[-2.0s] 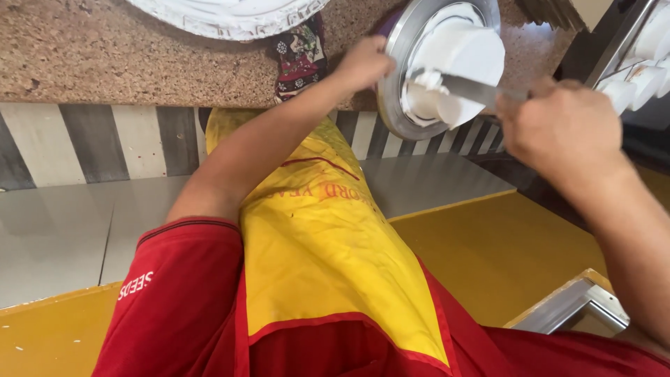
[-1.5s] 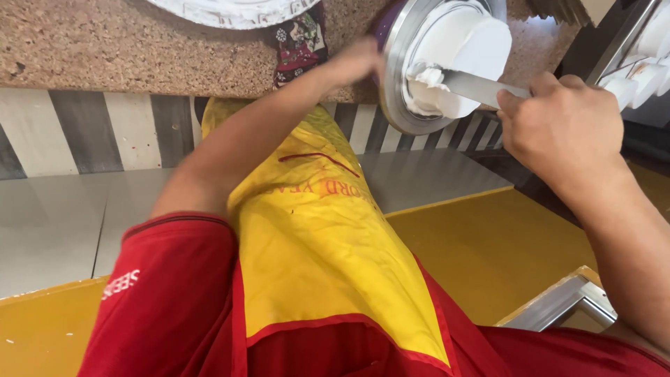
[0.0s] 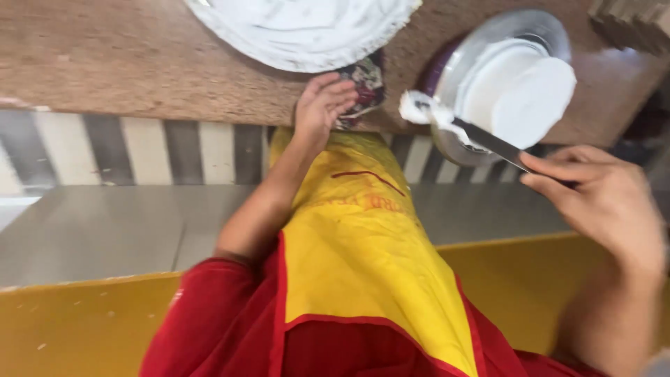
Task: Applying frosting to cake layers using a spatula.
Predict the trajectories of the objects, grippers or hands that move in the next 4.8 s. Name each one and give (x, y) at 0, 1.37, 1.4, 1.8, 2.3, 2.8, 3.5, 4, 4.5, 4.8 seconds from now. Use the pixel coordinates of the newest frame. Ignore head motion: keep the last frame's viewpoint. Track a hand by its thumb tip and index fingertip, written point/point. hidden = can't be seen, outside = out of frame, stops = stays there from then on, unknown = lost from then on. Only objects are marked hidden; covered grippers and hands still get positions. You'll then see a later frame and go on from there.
metal icing spatula with black handle: (502, 150) (466, 179) (467, 178) (454, 178) (426, 167) (388, 105) (471, 144) (494, 144) (468, 137) (468, 137)
round metal cake turntable: (492, 86) (478, 103) (480, 106) (499, 118) (496, 87) (510, 104) (493, 108) (517, 109) stops
white frosted cake: (521, 98) (493, 94) (496, 97) (512, 111) (513, 80) (527, 104) (511, 100) (534, 102) (536, 108) (538, 107)
left hand: (338, 93)/(342, 79) outside/(404, 12) (401, 11)/(399, 23) (365, 91)/(366, 92) (377, 39)/(389, 33) (301, 28)/outside (409, 101)/(408, 79) (412, 115)/(415, 99) (421, 126)/(421, 117) (415, 115)/(416, 111)
right hand: (516, 173)/(517, 150) (458, 198)/(476, 184) (457, 198)/(473, 184) (449, 198)/(461, 182) (429, 193)/(426, 175) (391, 135)/(392, 110) (453, 178)/(473, 161) (461, 177)/(481, 162) (452, 176)/(473, 159) (452, 177)/(473, 161)

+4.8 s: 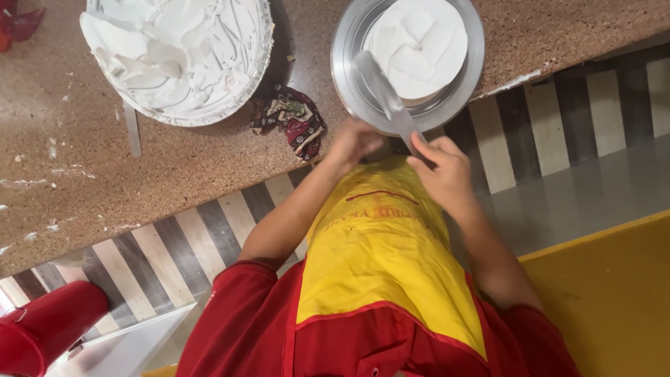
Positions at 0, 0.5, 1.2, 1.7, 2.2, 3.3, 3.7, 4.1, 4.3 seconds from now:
metal icing spatula with black handle: (398, 113) (426, 103) (440, 115) (443, 121) (442, 118) (312, 93) (340, 130) (483, 128) (472, 122)
round metal cake turntable: (406, 65) (403, 63) (421, 72) (433, 79) (436, 77) (449, 48) (449, 48) (462, 57) (468, 49)
white frosted cake: (417, 49) (408, 47) (430, 58) (440, 65) (440, 67) (459, 38) (459, 38) (470, 43) (476, 37)
left hand: (369, 123)/(374, 119) (356, 111)/(353, 102) (375, 171)/(369, 179) (358, 146)/(356, 145) (376, 161)/(375, 160) (303, 116)/(293, 96) (284, 117)/(273, 100) (355, 40)/(364, 43) (363, 120)/(370, 118)
right hand: (416, 156)/(421, 130) (425, 151)/(429, 125) (450, 167)/(456, 148) (448, 166)/(451, 148) (447, 161)/(449, 143) (334, 125)/(327, 103) (371, 157)/(361, 135) (481, 171)/(493, 150) (474, 163)/(484, 142)

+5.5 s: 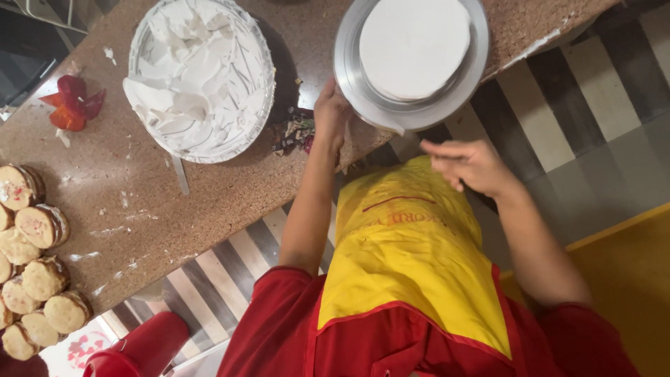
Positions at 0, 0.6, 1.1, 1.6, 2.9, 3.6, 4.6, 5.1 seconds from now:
metal icing spatula with black handle: (424, 147) (299, 121) (564, 102) (584, 154) (479, 160) (606, 143) (431, 124) outside
round metal cake turntable: (410, 61) (418, 31) (403, 72) (397, 95) (409, 106) (390, 78) (412, 49) (382, 73)
white frosted cake: (414, 47) (422, 20) (401, 64) (391, 91) (408, 106) (392, 72) (416, 40) (379, 73)
left hand: (350, 101)/(339, 79) (336, 174)/(333, 176) (328, 65)/(334, 65) (439, 227)/(444, 222) (459, 199)/(465, 148) (315, 118)/(328, 106) (319, 81)/(326, 75) (367, 205)/(370, 203)
right hand: (434, 164)/(424, 143) (320, 133)/(301, 119) (552, 145)/(569, 114) (579, 179)/(589, 136) (465, 167)/(468, 143) (605, 154)/(589, 158) (444, 161)/(449, 162) outside

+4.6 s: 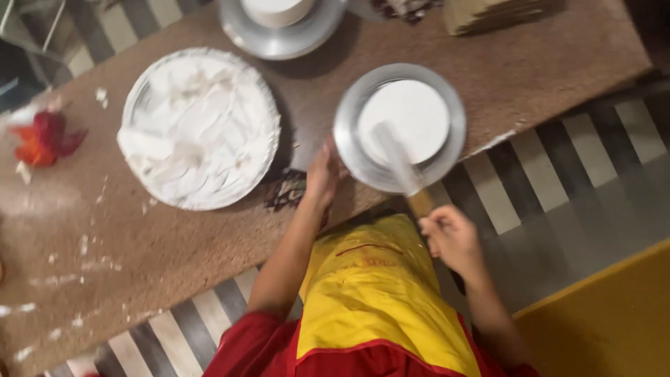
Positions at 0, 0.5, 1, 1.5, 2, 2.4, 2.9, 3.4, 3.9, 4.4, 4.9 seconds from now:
metal icing spatula with black handle: (415, 191) (605, 204) (485, 260) (467, 235) (462, 227) (460, 229) (458, 230) (487, 257) (533, 231) (277, 194) (483, 241)
round metal cake turntable: (399, 128) (375, 144) (421, 169) (421, 169) (421, 169) (421, 169) (421, 169) (416, 165) (389, 164) (403, 147) (403, 145)
white frosted cake: (403, 121) (373, 143) (422, 167) (422, 167) (422, 167) (422, 167) (422, 167) (417, 163) (392, 159) (414, 139) (410, 137)
left hand: (320, 143)/(325, 138) (352, 256)/(355, 255) (451, 280)/(456, 245) (433, 276)/(446, 228) (432, 270)/(444, 225) (430, 272)/(444, 229) (429, 275)/(444, 234) (381, 230)/(396, 217) (364, 217)/(333, 190) (263, 208)/(249, 192) (342, 152)/(352, 150)
right hand: (424, 223)/(428, 223) (605, 247)/(604, 206) (475, 268)/(478, 247) (456, 244)/(460, 220) (452, 237)/(456, 212) (451, 239)/(454, 216) (449, 241)/(452, 220) (473, 266)/(476, 239) (521, 254)/(522, 248) (294, 208)/(299, 203) (471, 260)/(489, 240)

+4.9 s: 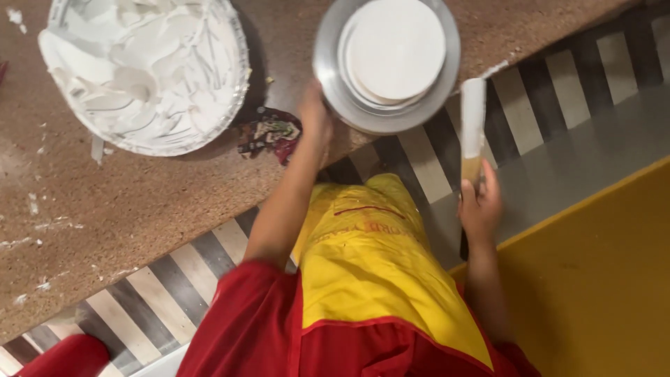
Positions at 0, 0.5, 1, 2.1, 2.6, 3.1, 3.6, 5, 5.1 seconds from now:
metal icing spatula with black handle: (471, 162) (431, 155) (399, 179) (492, 137) (573, 167) (466, 170) (444, 159) (463, 170) (502, 172)
round metal cake turntable: (385, 61) (366, 71) (349, 55) (358, 56) (342, 70) (395, 74) stops
white frosted cake: (394, 49) (368, 60) (356, 43) (370, 45) (340, 62) (398, 70) stops
left hand: (316, 77)/(327, 76) (329, 170)/(331, 167) (293, 95)/(305, 90) (298, 79)/(307, 70) (334, 208)/(333, 208) (435, 203)/(437, 154) (419, 202)/(423, 147) (403, 189)/(411, 150) (348, 150)/(354, 137)
right hand: (460, 182)/(477, 160) (433, 171)/(440, 146) (409, 193)/(409, 172) (488, 157)/(494, 136) (577, 183)/(575, 153) (451, 176)/(462, 147) (429, 164)/(436, 134) (444, 173)/(451, 148) (484, 172)/(492, 146)

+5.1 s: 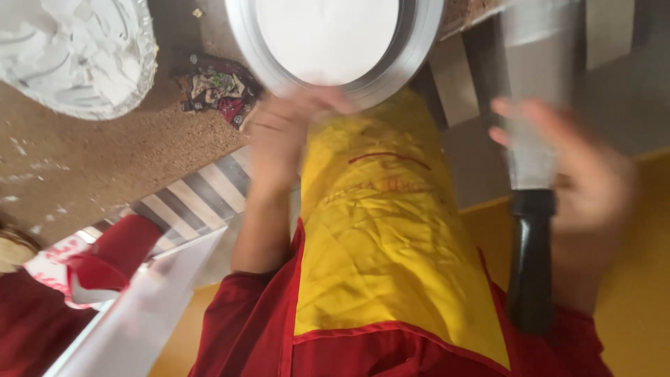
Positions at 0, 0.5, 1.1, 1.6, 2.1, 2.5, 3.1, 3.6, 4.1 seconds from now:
metal icing spatula with black handle: (534, 157) (435, 71) (217, 98) (83, 18) outside outside (218, 1) (209, 3) (206, 16)
round metal cake turntable: (333, 31) outside outside outside (227, 15) (236, 13) (226, 31) (233, 27) (232, 35)
white frosted cake: (327, 30) outside outside outside outside outside (229, 3) outside (235, 5)
left hand: (314, 114)/(322, 90) (293, 85)/(233, 51) (188, 99)/(172, 75) (317, 59)/(321, 29) (276, 36)/(278, 4) (285, 32)/(285, 11) (260, 22)/outside (295, 43)/(298, 35) (277, 29)/(283, 9)
right hand: (507, 152)/(527, 113) (446, 119)/(444, 118) (237, 115)/(238, 94) (79, 28)/(72, 2) (195, 16)/outside (216, 13)/outside (227, 16)/outside (212, 15)/outside (215, 31)/(212, 7)

